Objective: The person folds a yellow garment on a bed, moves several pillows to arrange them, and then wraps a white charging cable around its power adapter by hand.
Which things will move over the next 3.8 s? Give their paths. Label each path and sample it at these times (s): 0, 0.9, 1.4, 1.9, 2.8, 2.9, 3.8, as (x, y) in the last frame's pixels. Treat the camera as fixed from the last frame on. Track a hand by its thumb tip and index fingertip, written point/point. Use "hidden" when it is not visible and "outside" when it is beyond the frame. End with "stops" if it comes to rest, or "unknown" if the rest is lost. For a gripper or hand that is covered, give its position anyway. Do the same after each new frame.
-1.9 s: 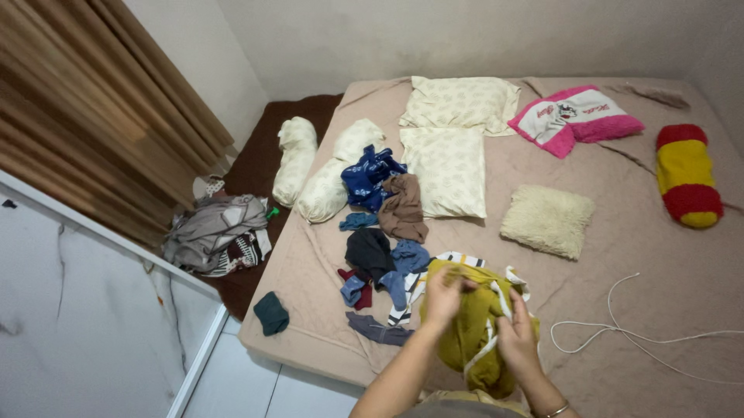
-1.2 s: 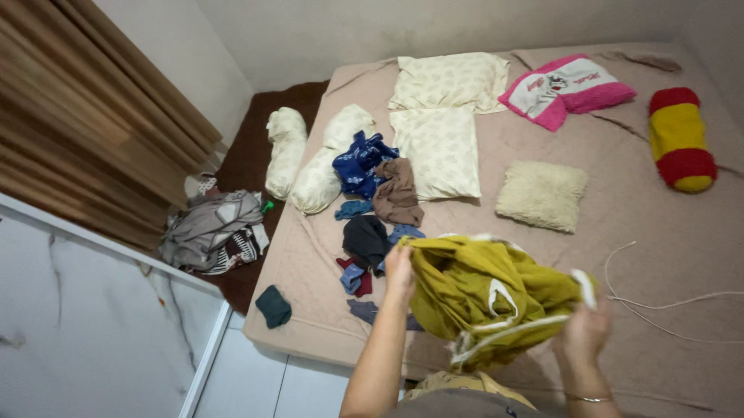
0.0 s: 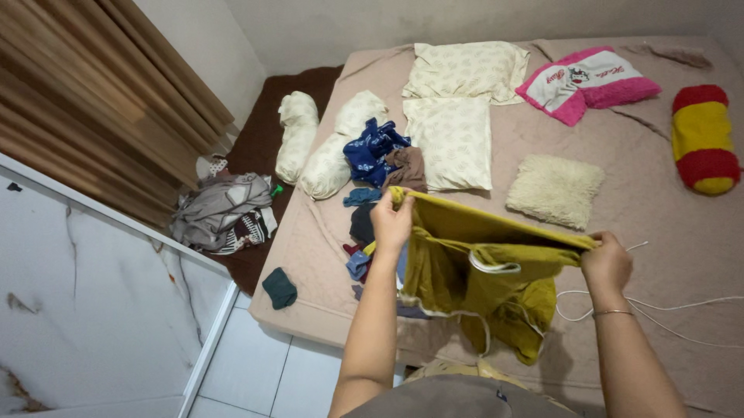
yellow garment with white trim: (488, 267) (493, 283) (493, 293) (479, 289) (490, 293) (491, 289) (471, 286)
left hand: (412, 197)/(410, 194) (485, 298)/(467, 280) (473, 249)/(470, 243) (464, 256)/(455, 239) (437, 254)/(436, 255) (436, 256)/(438, 261) (491, 292)/(488, 265)
right hand: (588, 250)/(594, 239) (537, 247)/(526, 246) (530, 275)/(526, 257) (522, 263)/(517, 261) (565, 269)/(564, 264) (571, 262)/(573, 254) (523, 256)/(519, 262)

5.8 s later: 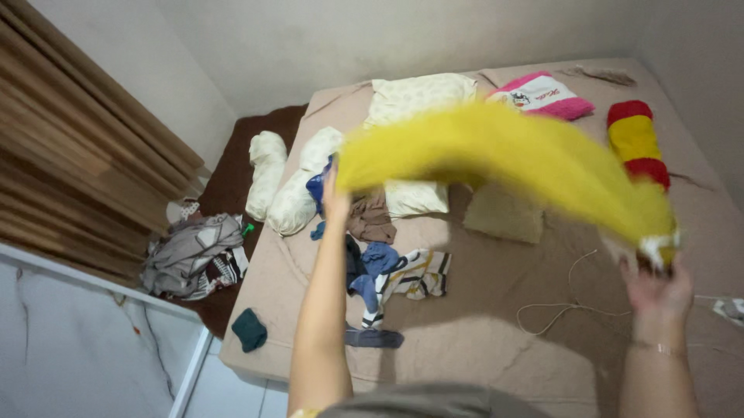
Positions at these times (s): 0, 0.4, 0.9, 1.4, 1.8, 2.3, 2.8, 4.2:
yellow garment with white trim: (506, 151) (474, 270) (462, 292) (461, 283) (451, 246) (462, 250) (466, 276) (466, 277)
left hand: (345, 173)/(338, 159) (307, 344)/(306, 340) (304, 321)/(318, 313) (337, 290)/(347, 287) (436, 303)/(435, 295) (444, 342)/(445, 331) (393, 308)/(395, 289) (389, 300)/(394, 284)
right hand: (677, 258)/(663, 245) (617, 380)/(606, 372) outside (528, 345)/(531, 344) (428, 353)/(429, 337) (458, 312)/(461, 311) (516, 312)/(521, 310) (530, 305)/(525, 301)

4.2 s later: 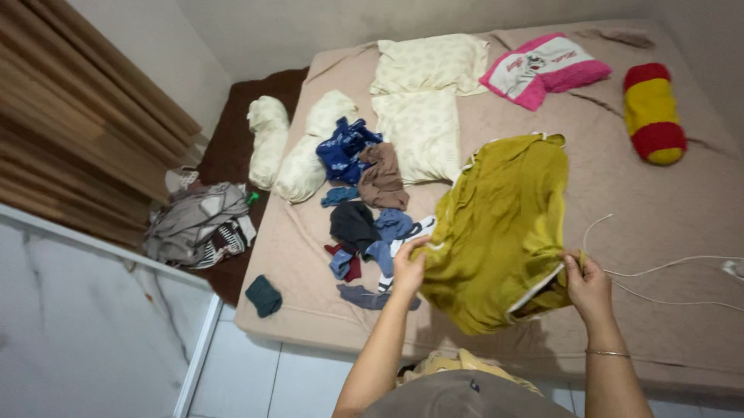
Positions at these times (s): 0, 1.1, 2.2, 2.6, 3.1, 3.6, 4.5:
yellow garment with white trim: (502, 232) (510, 212) (515, 209) (508, 244) outside (585, 106) (563, 112)
left hand: (422, 256)/(427, 240) (507, 284)/(514, 252) (438, 218)/(433, 209) (448, 296)/(442, 298) outside (402, 96)/(397, 96) (410, 85)/(404, 83)
right hand: (568, 258)/(561, 254) (513, 275)/(514, 258) (606, 284)/(593, 274) (613, 326)/(601, 323) outside outside (733, 81)/(706, 77)

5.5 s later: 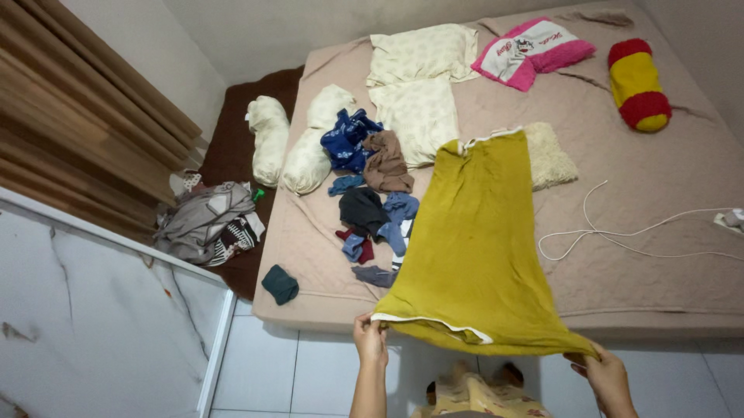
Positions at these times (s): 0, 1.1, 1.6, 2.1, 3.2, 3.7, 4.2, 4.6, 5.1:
yellow garment with white trim: (479, 250) (480, 274) (478, 253) (484, 249) (505, 219) (505, 221) (502, 221) (500, 223) (498, 237)
left hand: (378, 312)/(371, 308) (397, 336)/(410, 344) (393, 313)/(396, 303) (413, 299)/(412, 295) (447, 264)/(452, 264) (443, 253)/(451, 259) (424, 244)/(442, 249) (434, 253)/(433, 251) (434, 247)/(439, 246)
right hand: (585, 349)/(577, 336) (558, 357)/(553, 375) (565, 332)/(565, 327) (571, 302)/(560, 304) (589, 253)/(576, 256) (590, 258)/(577, 265) (592, 254)/(577, 252) (589, 243)/(575, 241) (591, 251)/(579, 248)

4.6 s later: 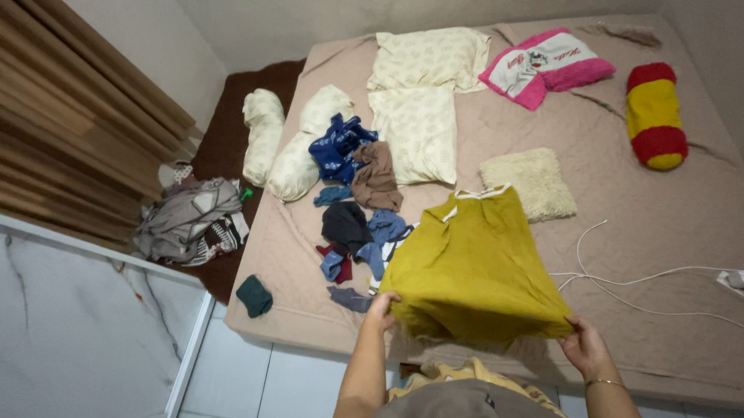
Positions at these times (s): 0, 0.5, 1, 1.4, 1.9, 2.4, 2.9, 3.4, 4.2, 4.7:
yellow garment with white trim: (474, 269) (471, 286) (471, 290) (481, 290) (483, 291) (532, 227) (479, 291) (482, 286) (531, 225) (498, 315)
left hand: (402, 293)/(404, 289) (403, 288)/(409, 287) (401, 292)/(403, 285) (405, 291)/(410, 288) (405, 238)/(408, 237) (401, 190)/(397, 178) (404, 322)/(399, 322) (400, 301)/(397, 305) (410, 235)/(407, 223) (414, 354)/(413, 344)
right hand: (564, 307)/(551, 300) (567, 315)/(555, 308) (569, 313)/(557, 310) (572, 313)/(566, 306) (605, 267)/(606, 258) (669, 228)/(694, 208) (568, 363)/(571, 360) (579, 336)/(582, 338) (678, 268)/(687, 268) (601, 373)/(606, 378)

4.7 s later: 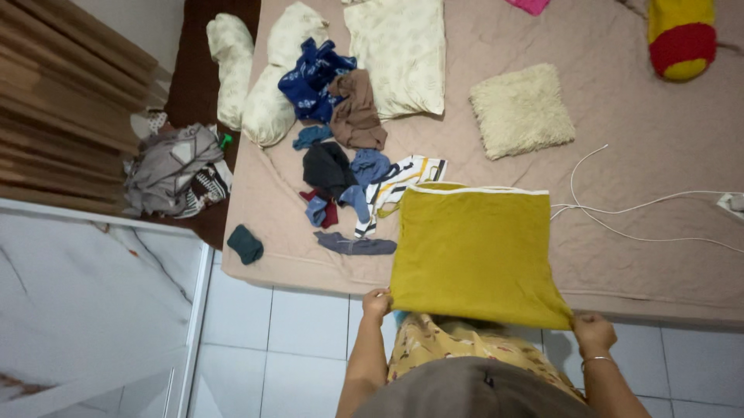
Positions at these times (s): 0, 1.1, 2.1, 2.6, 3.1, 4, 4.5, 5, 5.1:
yellow garment with white trim: (477, 255) (476, 218) (460, 216) (442, 223) (427, 202) (458, 267) (497, 284) (513, 226) (499, 226)
left hand: (394, 295)/(393, 286) (407, 203)/(396, 195) (404, 234)/(404, 236) (411, 259)/(405, 257) (407, 211)/(412, 212) (412, 248)/(436, 238) (460, 282)/(460, 288) (462, 255)/(452, 244) (459, 264)/(446, 256)
right hand: (574, 308)/(579, 312) (566, 201)/(573, 199) (482, 239)/(487, 236) (453, 240)/(472, 236) (422, 230)/(427, 209) (500, 276)/(483, 274) (527, 272)/(524, 266) (560, 262)/(567, 250) (558, 265)/(565, 257)

